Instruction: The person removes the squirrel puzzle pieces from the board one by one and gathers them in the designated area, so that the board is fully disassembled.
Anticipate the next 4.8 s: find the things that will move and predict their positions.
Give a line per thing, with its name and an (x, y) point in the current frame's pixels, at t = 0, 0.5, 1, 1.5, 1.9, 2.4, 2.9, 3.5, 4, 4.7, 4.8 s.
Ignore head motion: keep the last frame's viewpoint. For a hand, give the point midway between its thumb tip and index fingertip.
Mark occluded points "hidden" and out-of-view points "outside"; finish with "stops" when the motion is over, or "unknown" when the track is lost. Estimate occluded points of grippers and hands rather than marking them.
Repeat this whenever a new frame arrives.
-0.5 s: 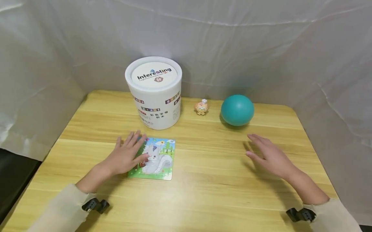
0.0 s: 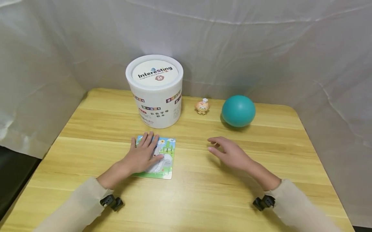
green corner puzzle piece with trees and fence: (169, 146) (169, 146) (169, 146) (167, 146) (166, 146) (167, 145) (167, 145) (192, 143) (230, 146) (260, 149) (261, 149)
right hand: (209, 144) (185, 139) (176, 140) (172, 142) (172, 142) (172, 140) (172, 140) (196, 136) (234, 139) (262, 142) (263, 142)

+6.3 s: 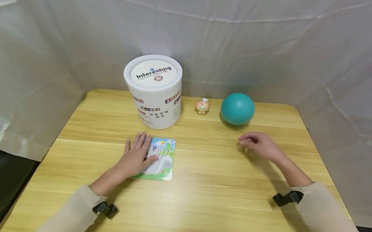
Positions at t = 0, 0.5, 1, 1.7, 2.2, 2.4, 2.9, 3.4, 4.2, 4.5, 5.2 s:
light blue sky puzzle piece: (155, 144) (155, 144) (155, 144) (155, 144) (155, 144) (156, 144) (155, 143) (155, 143) (162, 141) (180, 139) (224, 141)
right hand: (241, 141) (199, 141) (173, 143) (166, 146) (165, 147) (164, 147) (164, 147) (163, 145) (171, 140) (188, 139) (232, 140)

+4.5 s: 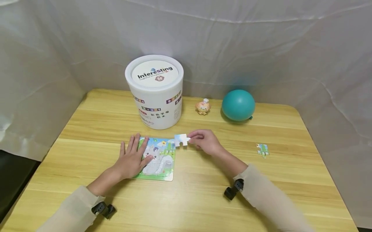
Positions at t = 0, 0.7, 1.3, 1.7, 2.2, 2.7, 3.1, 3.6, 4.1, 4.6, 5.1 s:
light blue sky puzzle piece: (181, 139) (225, 141) (245, 145) (248, 147) stops
right hand: (189, 139) (233, 141) (254, 145) (257, 147) (256, 147) (240, 146) (216, 144) (183, 143) (162, 144) (154, 147) (151, 148)

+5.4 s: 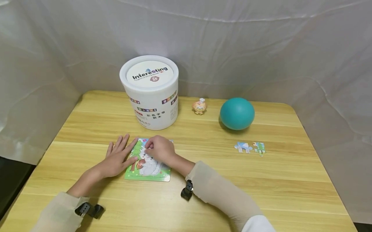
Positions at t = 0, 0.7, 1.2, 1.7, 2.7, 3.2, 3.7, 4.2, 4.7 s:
green and blue treetop corner puzzle piece: (138, 146) (139, 146) (138, 145) (140, 144) (184, 141) (212, 144) (226, 145) stops
right hand: (147, 150) (146, 150) (146, 150) (148, 146) (190, 143) (218, 146) (232, 147) (232, 147) (220, 146)

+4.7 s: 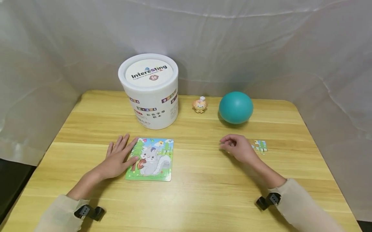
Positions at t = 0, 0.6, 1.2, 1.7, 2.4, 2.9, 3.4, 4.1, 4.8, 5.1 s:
white and green squirrel tail puzzle piece: (164, 160) (164, 160) (164, 160) (164, 160) (164, 159) (164, 159) (164, 159) (167, 156) (207, 156) (228, 160)
left hand: (139, 147) (147, 149) (159, 157) (159, 157) unknown
right hand: (221, 145) (188, 146) (170, 154) (167, 156) (168, 153) (167, 153) (168, 153) (172, 148) (213, 150) (233, 153)

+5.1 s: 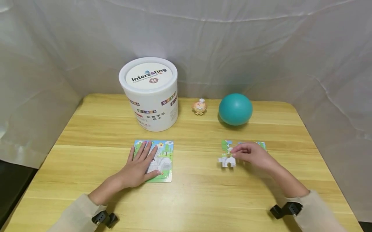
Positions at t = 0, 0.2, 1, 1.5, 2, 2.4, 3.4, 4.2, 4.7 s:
white and green squirrel tail puzzle piece: (227, 161) (242, 164) (266, 165) stops
left hand: (160, 159) (160, 159) (159, 159) (159, 158) (159, 157) (154, 153) unknown
right hand: (233, 155) (247, 157) (271, 160) (269, 158) (247, 153) (221, 152) (162, 151) (155, 156) (154, 155)

